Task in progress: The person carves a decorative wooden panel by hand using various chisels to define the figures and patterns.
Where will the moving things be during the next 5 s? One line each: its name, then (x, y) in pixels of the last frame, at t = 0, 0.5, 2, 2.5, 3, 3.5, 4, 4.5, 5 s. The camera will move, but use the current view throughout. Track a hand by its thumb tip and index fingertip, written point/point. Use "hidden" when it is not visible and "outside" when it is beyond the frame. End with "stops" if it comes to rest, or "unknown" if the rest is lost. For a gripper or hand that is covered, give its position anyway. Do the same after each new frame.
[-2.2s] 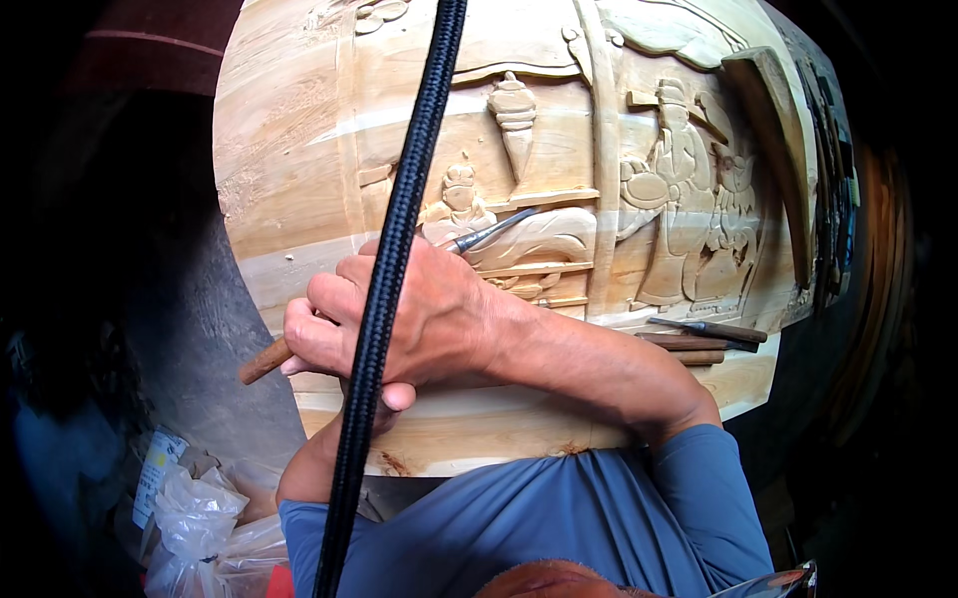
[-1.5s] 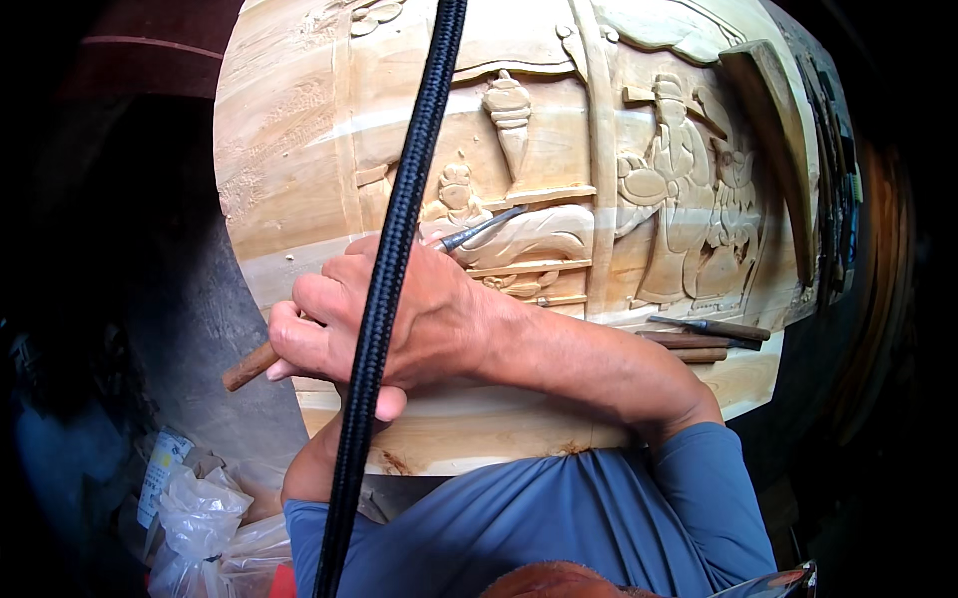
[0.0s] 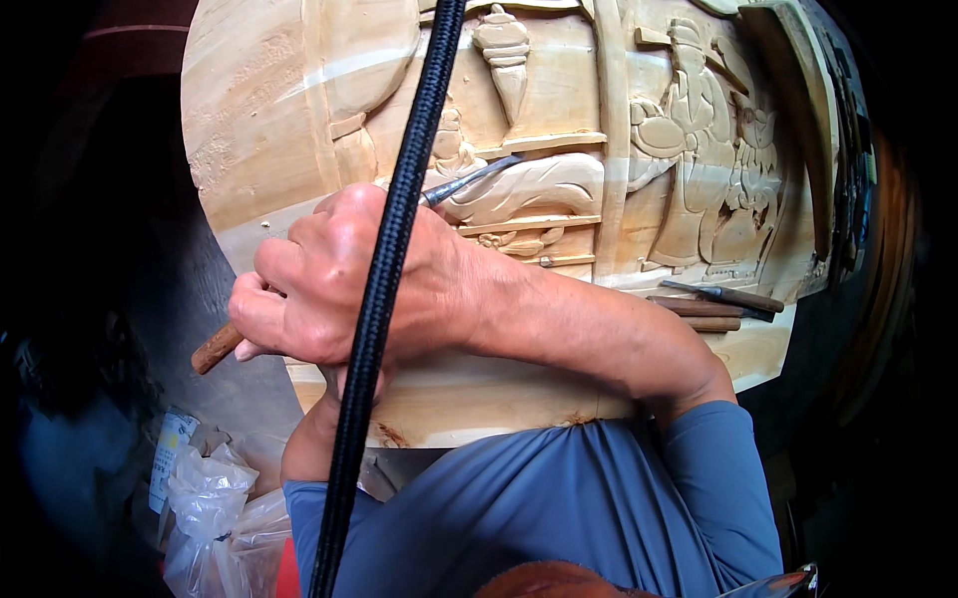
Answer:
long wooden-handled carving chisel: (427, 199) (432, 190) (418, 204) (430, 207) (441, 199) (441, 202) (451, 195) (445, 200) (449, 193)
right hand: (266, 337)/(299, 291) (265, 316)/(295, 267) (270, 334)/(287, 285) (277, 346)/(285, 293) (296, 320)/(315, 282) (290, 325)/(298, 275) (295, 317)/(314, 269) (289, 342)/(302, 286) (284, 322)/(308, 270)

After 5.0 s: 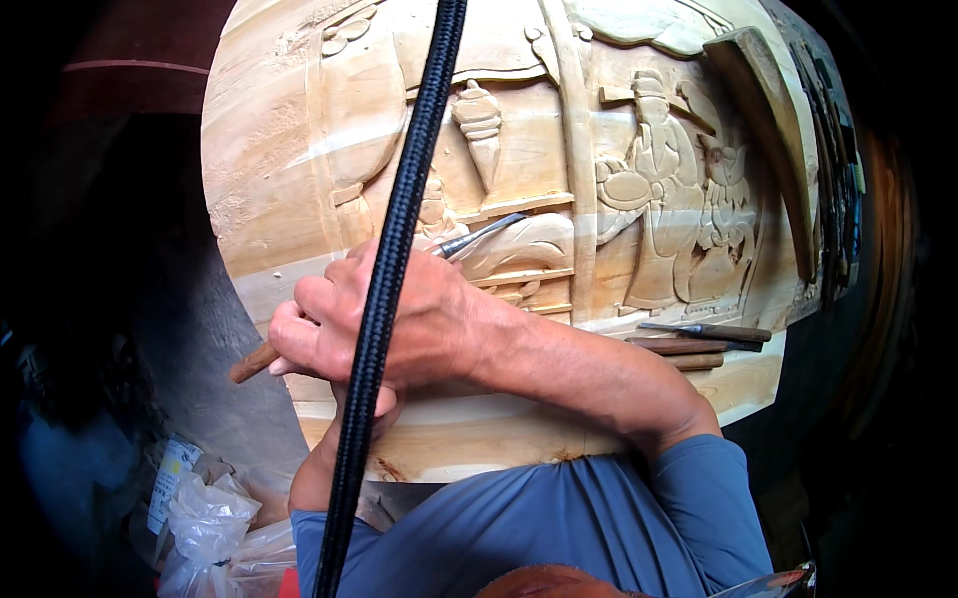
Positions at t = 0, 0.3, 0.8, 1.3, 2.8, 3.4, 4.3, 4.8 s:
long wooden-handled carving chisel: (439, 251) (458, 244) (437, 256) (460, 242) (455, 239) (475, 232) (459, 235) (461, 239)
right hand: (293, 362)/(314, 318) (308, 348)/(338, 308) (298, 374)/(313, 328) (312, 345)/(339, 309) (293, 345)/(331, 301) (307, 324)/(350, 283) (292, 333)/(334, 295) (298, 347)/(334, 306)

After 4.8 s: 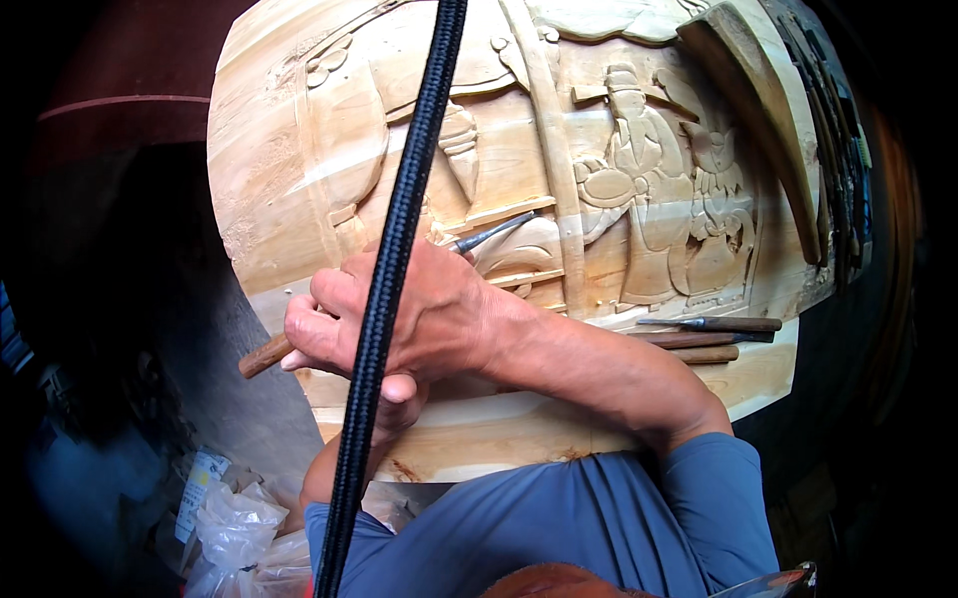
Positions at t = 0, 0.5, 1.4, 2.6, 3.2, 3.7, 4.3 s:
long wooden-handled carving chisel: (452, 248) (461, 241) (423, 276) (448, 250) (445, 245) (449, 247) (458, 236)
left hand: (374, 395)/(364, 251) (363, 381)/(378, 237) (357, 390)/(380, 251) (364, 424)/(389, 280) (364, 417)/(391, 275) (368, 417)/(391, 276) (369, 407)/(391, 268)
right hand: (306, 357)/(335, 319) (301, 340)/(324, 302) (303, 386)/(312, 344) (319, 386)/(327, 338) (293, 360)/(321, 318) (300, 361)/(329, 314) (297, 346)/(334, 302)

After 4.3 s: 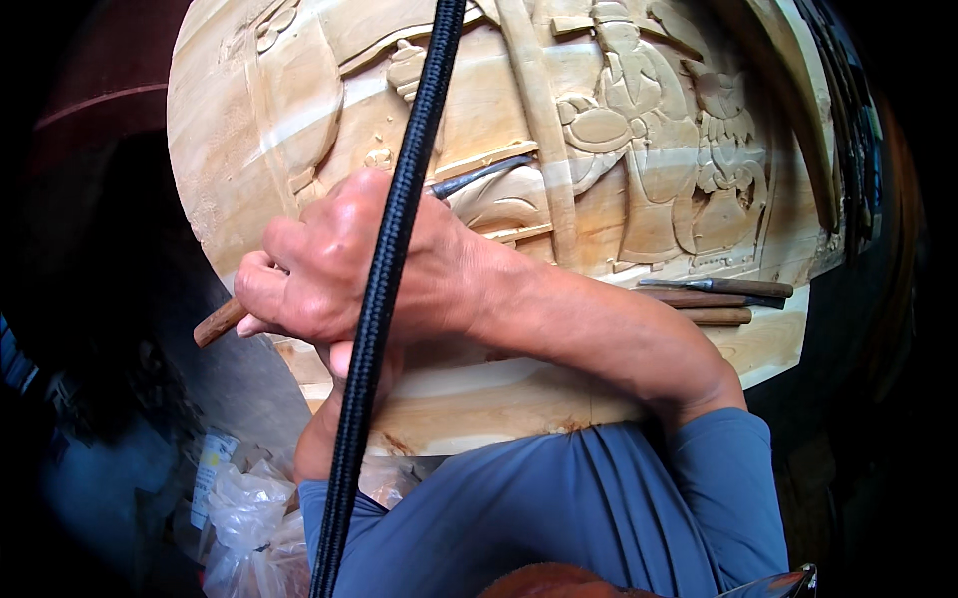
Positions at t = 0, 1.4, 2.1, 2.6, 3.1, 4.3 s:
long wooden-handled carving chisel: (433, 191) (432, 198) (412, 206) (434, 202) (745, 185) (651, 205)
left hand: (342, 389)/(365, 232) (363, 390)/(377, 240) (374, 383)/(380, 241) (376, 379)/(382, 232) (621, 391)/(636, 330) (608, 330)/(601, 222)
right hand: (264, 328)/(298, 276) (271, 329)/(288, 274) (248, 337)/(259, 278) (260, 307)/(273, 260) unknown

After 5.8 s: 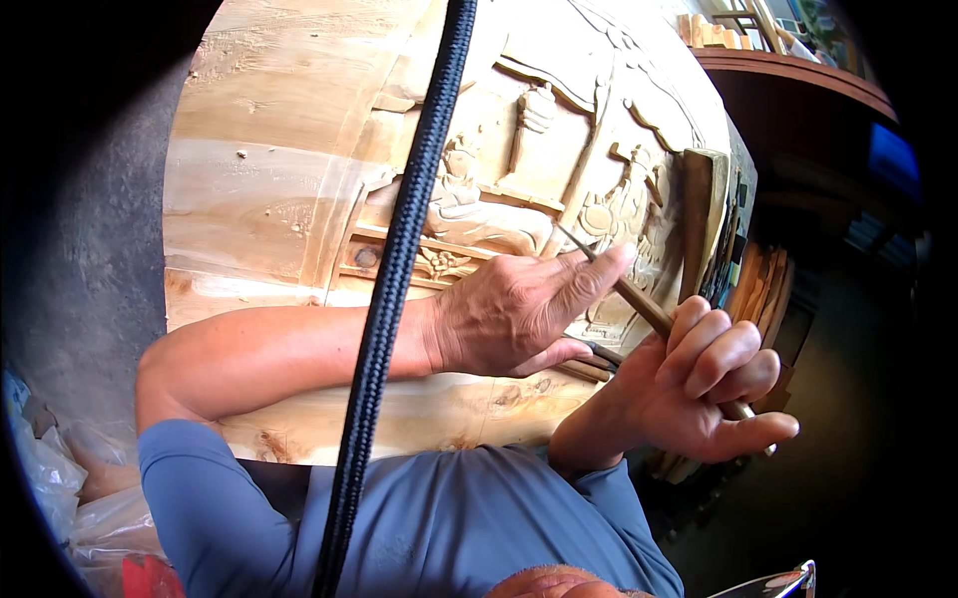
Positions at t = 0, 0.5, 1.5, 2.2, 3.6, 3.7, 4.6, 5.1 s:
long wooden-handled carving chisel: (639, 302) (628, 293) (620, 277) (621, 288) (613, 292) (611, 290) (619, 305) (620, 294)
left hand: (580, 358)/(636, 245) (571, 352)/(620, 237) (571, 339)/(608, 217) (560, 318)/(609, 234) (564, 313)/(610, 238) (567, 313)/(612, 237) (569, 319)/(618, 251) (565, 321)/(618, 237)
right hand: (795, 447)/(713, 403) (759, 502)/(686, 399) (757, 391)/(665, 379) (760, 447)/(671, 390) (753, 465)/(663, 389) (750, 468)/(663, 387) (745, 469)/(667, 404) (757, 457)/(668, 395)

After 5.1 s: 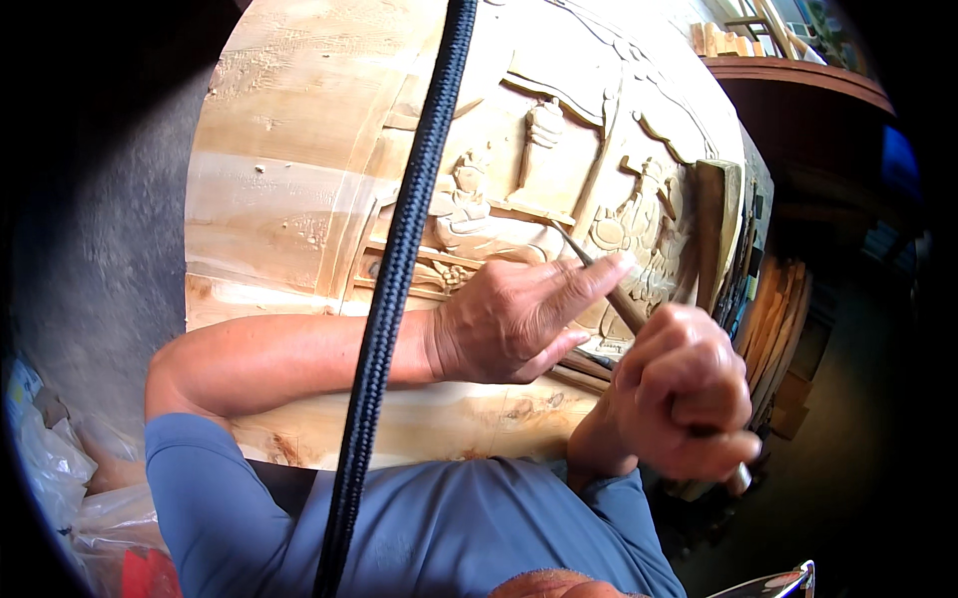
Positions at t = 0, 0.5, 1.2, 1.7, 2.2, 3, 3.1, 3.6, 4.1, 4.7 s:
long wooden-handled carving chisel: (627, 308) (634, 315) (627, 290) (633, 273) (626, 262) (626, 265) (624, 263) (622, 261) (632, 274) (760, 365)
left hand: (576, 336)/(626, 251) (576, 357)/(633, 268) (558, 337)/(625, 258) (562, 334)/(626, 239) (561, 326)/(612, 232) (563, 323)/(612, 235) (562, 320)/(610, 234) (563, 314)/(610, 231) (566, 321)/(626, 248) (550, 384)/(592, 287)
right hand: (762, 475)/(674, 411) (710, 352)/(667, 334) (684, 319)/(656, 299) (691, 298)/(669, 277) (682, 281)/(659, 260) (679, 285)/(658, 268) (679, 285)/(656, 267) (677, 276)/(654, 263) (692, 295)/(663, 279) (768, 354)/(746, 326)

